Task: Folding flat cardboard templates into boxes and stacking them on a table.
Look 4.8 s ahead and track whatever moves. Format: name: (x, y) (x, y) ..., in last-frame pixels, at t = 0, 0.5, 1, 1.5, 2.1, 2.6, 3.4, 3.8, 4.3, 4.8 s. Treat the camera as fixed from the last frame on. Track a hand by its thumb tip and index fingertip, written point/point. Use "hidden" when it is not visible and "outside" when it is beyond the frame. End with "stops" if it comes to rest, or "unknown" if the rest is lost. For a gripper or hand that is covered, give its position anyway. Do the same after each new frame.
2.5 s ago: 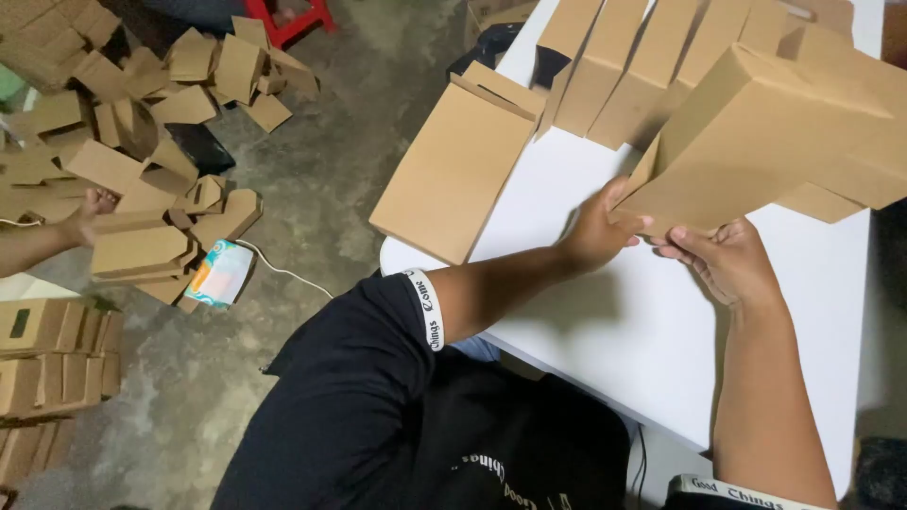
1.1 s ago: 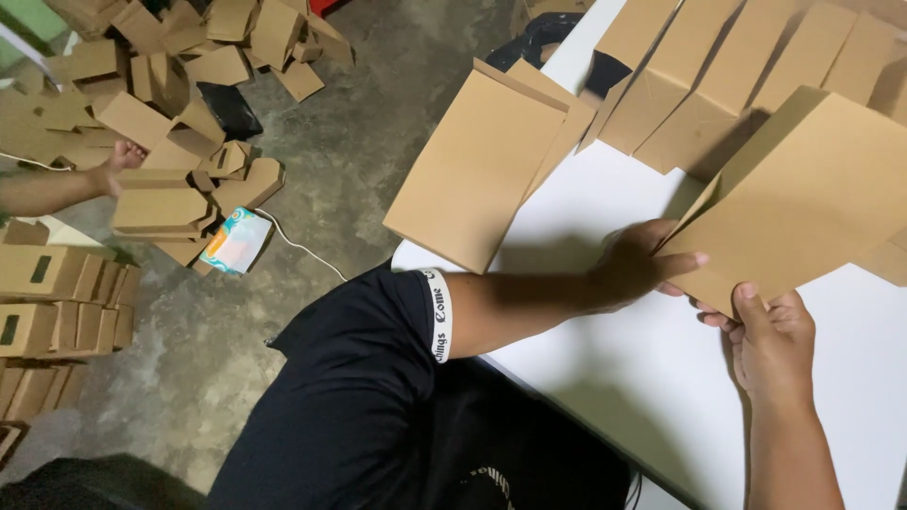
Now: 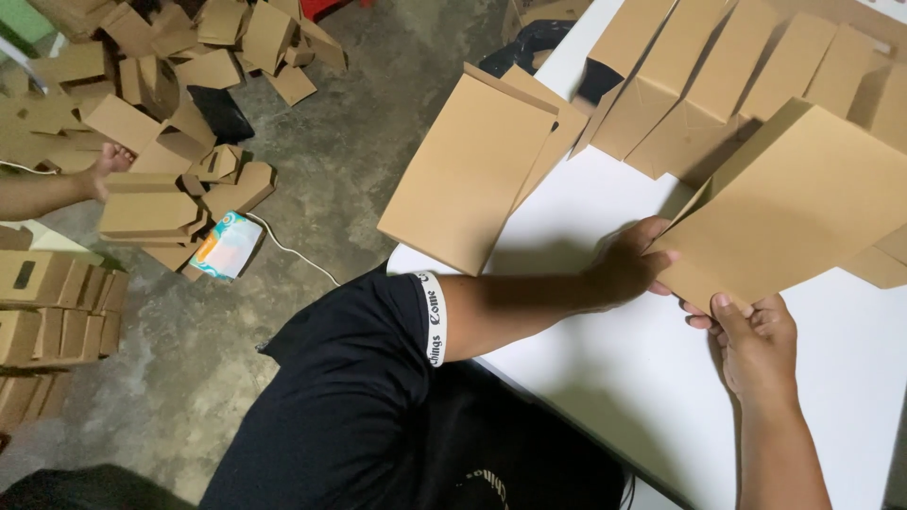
brown cardboard box with folded lid flap: (787, 210) (788, 208) (768, 209) (783, 207) (764, 216) (774, 222) (780, 226) stops
left hand: (671, 253)/(685, 240) (673, 253)/(684, 240) (688, 292)/(676, 262) (665, 278)/(672, 259) (705, 247)/(686, 240) (692, 257)/(692, 224) (708, 238)/(699, 211) (700, 276)/(698, 220) (734, 281)/(724, 220) (710, 236)/(697, 207)
right hand: (721, 295)/(725, 282) (721, 299)/(725, 280) (702, 293)/(707, 289) (712, 293)/(727, 271) (692, 289)/(704, 276) (712, 284)/(710, 278) (699, 281)/(707, 278) (726, 277)/(717, 269) (681, 285)/(707, 279) (705, 286)/(707, 271)

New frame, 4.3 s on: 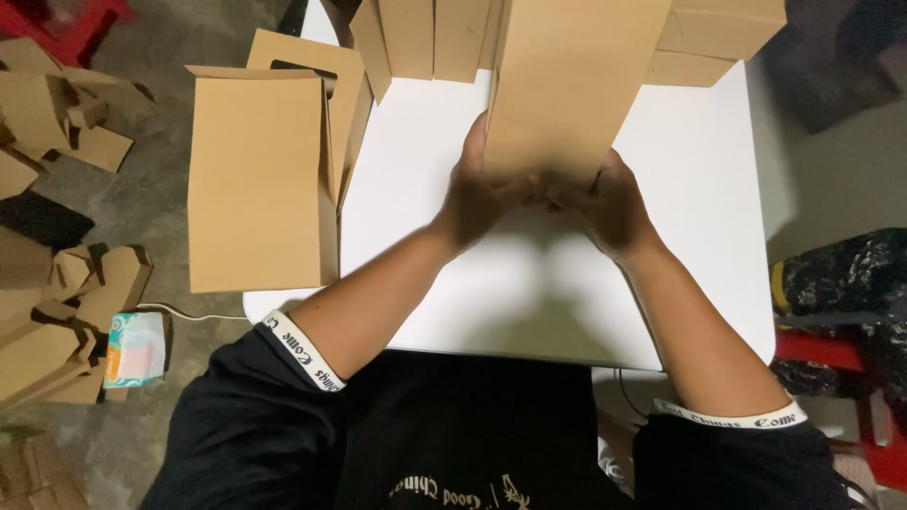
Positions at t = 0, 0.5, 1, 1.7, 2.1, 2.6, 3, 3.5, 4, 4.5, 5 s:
brown cardboard box with folded lid flap: (570, 82) (567, 86) (570, 83) (543, 74) (573, 81) (581, 83) (584, 80) (605, 72) (614, 84) (626, 138) (587, 176)
left hand: (551, 162)/(523, 103) (513, 128)/(498, 100) (539, 161)/(511, 111) (522, 147)/(504, 121) (524, 155)/(510, 122) (528, 143)/(521, 129) (496, 146)/(508, 153) (536, 148)/(536, 135) (534, 164)/(529, 132) (528, 209)/(539, 186) (416, 291)/(314, 279)
right hand: (521, 185)/(545, 165) (527, 181)/(524, 165) (533, 177)/(546, 165) (575, 168)/(579, 170) (602, 145)/(599, 176) (618, 143)/(606, 173) (612, 141)/(607, 171) (637, 126)/(613, 139) (700, 131)/(640, 137) (742, 131)/(684, 75) (654, 127)/(645, 112)

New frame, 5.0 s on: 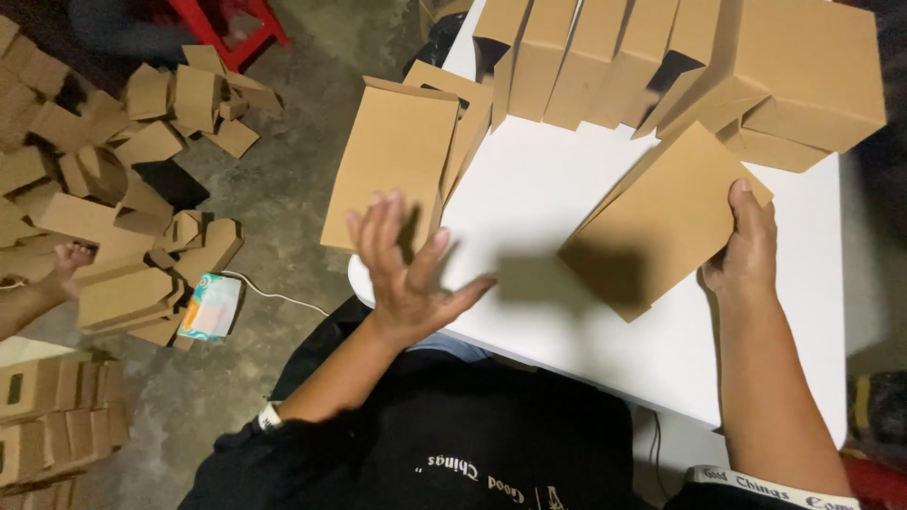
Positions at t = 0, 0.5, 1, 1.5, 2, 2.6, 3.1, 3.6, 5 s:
brown cardboard box with folded lid flap: (666, 220) (663, 220) (658, 224) (653, 225) (653, 249) (492, 267) (492, 311) (529, 314) (417, 136)
brown cardboard box with raised lid flap: (393, 159) (393, 159) (370, 113) (411, 125) (407, 128) (418, 121) (412, 159) (421, 167) (376, 226)
brown cardboard box with window cutout: (468, 113) (468, 113) (468, 113) (468, 113) (468, 113) hidden hidden (417, 270) (407, 268)
left hand: (501, 277)/(440, 234) (444, 257)/(360, 192) (404, 202)/(331, 145) (423, 234)/(340, 141) (282, 160)/(315, 130) (289, 157)/(358, 137) (295, 211)/(363, 163) (386, 244)/(352, 171) (429, 270)/(324, 220)
right hand: (739, 184)/(731, 172) (735, 183)/(733, 179) (728, 180)/(728, 181) (720, 184)/(722, 182) (718, 194)/(686, 187) (515, 184)/(512, 138) (490, 205)/(460, 160) (539, 215)/(487, 205) (453, 212)/(437, 169)

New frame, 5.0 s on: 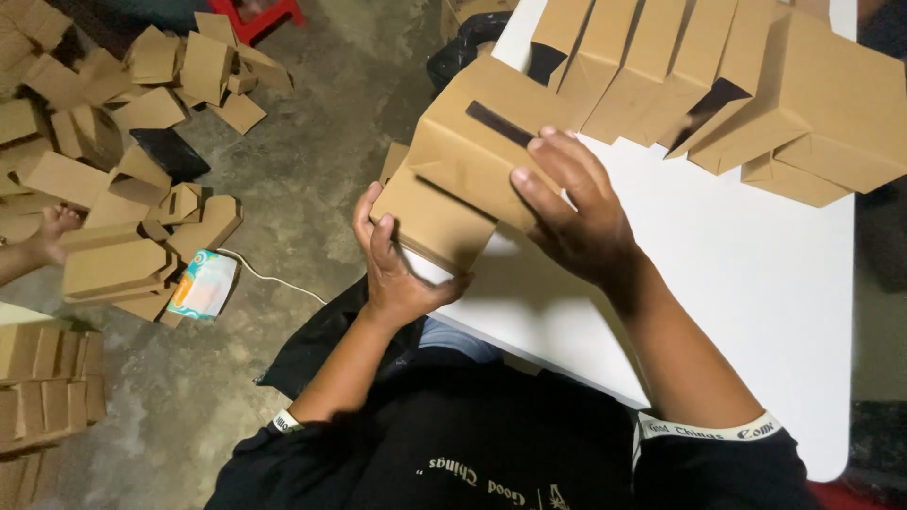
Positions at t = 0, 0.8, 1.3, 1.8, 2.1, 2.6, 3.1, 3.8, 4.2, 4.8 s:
brown cardboard box with folded lid flap: (496, 139) (585, 117) (402, 122) (401, 129) (411, 130) (438, 147) (464, 161) (473, 166) (469, 161) (466, 155)
brown cardboard box with raised lid flap: (432, 224) (431, 224) (431, 224) (493, 188) (491, 197) (497, 220) (519, 221) (550, 198) stops
brown cardboard box with window cutout: (446, 266) (475, 266) stops
left hand: (474, 271)/(387, 213) (464, 311)/(366, 243) (357, 216)/(307, 177) (351, 216)/(304, 181) (356, 217)/(311, 180) (437, 221)/(379, 143) (441, 231)/(419, 166) (445, 241)/(434, 176) (456, 275)/(433, 184) (415, 241)/(430, 192)
right hand: (519, 218)/(514, 174) (714, 139)/(759, 85) (573, 114)/(572, 92) (549, 135)/(541, 107) (543, 146)/(522, 128) (535, 158)/(524, 143) (544, 164)/(537, 113) (552, 168)/(567, 96) (562, 161)/(580, 97) (564, 165)/(551, 134)

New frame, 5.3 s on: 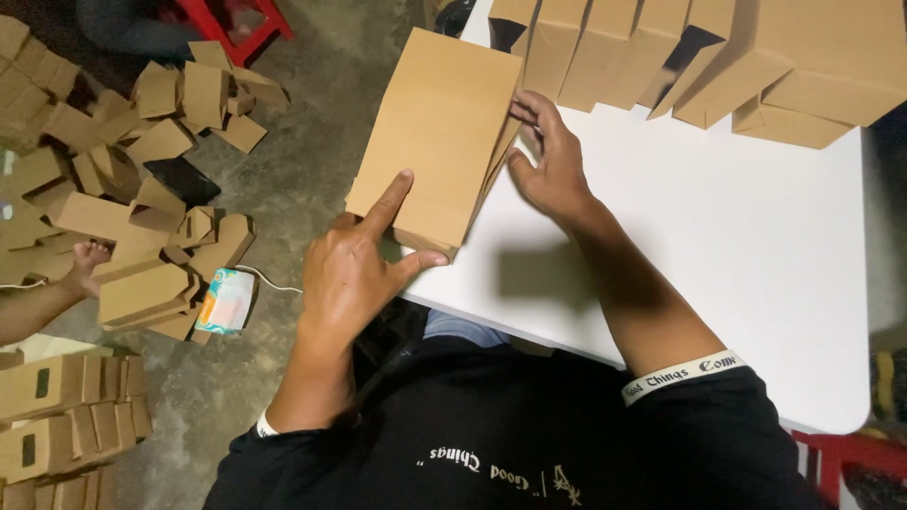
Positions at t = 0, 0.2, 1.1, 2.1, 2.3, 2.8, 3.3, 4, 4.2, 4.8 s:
open-ended brown cardboard box: (697, 45) (697, 45) (697, 45) (697, 45) (697, 45) (713, 17) (716, 10) outside outside (752, 160)
left hand: (446, 263)/(405, 174) (443, 262)/(399, 171) (439, 246)/(390, 159) (564, 288)/(517, 266) (688, 302)/(689, 270) (673, 300)/(687, 284) (667, 274)/(671, 266) (658, 201)/(663, 195) (645, 179)/(661, 184) (666, 171)/(687, 204)
right hand: (519, 149)/(518, 96) (511, 147)/(528, 83) (510, 162)/(535, 100) (559, 132)/(573, 73) (626, 133)/(638, 81) (711, 86)/(711, 53) (724, 45)/(736, 54) outside outside (865, 146)/(814, 135)

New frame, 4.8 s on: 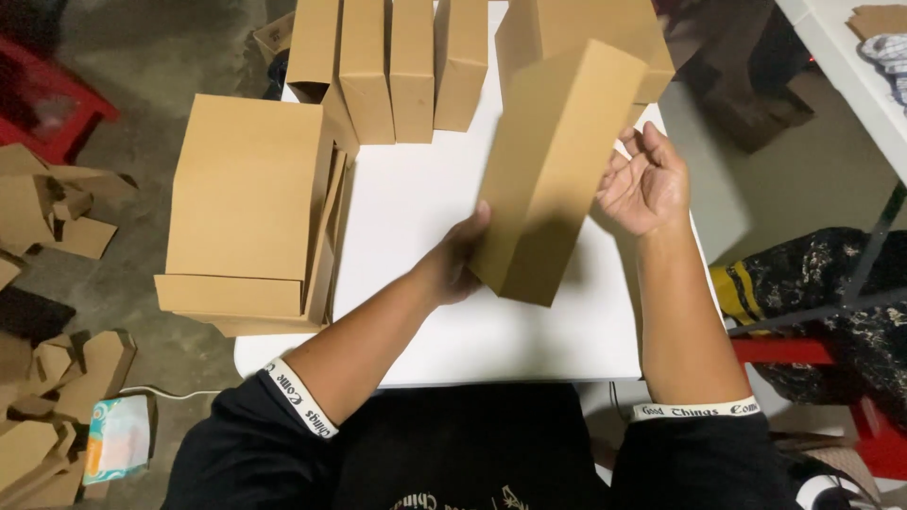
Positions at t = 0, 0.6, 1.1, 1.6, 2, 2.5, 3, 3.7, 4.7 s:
open-ended brown cardboard box: (556, 170) (513, 136) (551, 164) (545, 168) (551, 169) (542, 158) (554, 160) (555, 165) (564, 162)
left hand: (490, 197)/(527, 214) (507, 200)/(493, 178) (506, 227)/(463, 185) (482, 221)/(450, 183) (479, 224)/(458, 186) (482, 217)/(457, 188) (487, 216)/(471, 185) (489, 217)/(482, 183) (521, 223)/(498, 162)
right hand: (649, 126)/(609, 125) (598, 154)/(557, 149) (613, 176)/(576, 153) (611, 171)/(600, 139) (626, 178)/(635, 135) (634, 176)/(647, 113) (637, 182)/(625, 140) (597, 190)/(599, 167) (575, 186)/(596, 159)

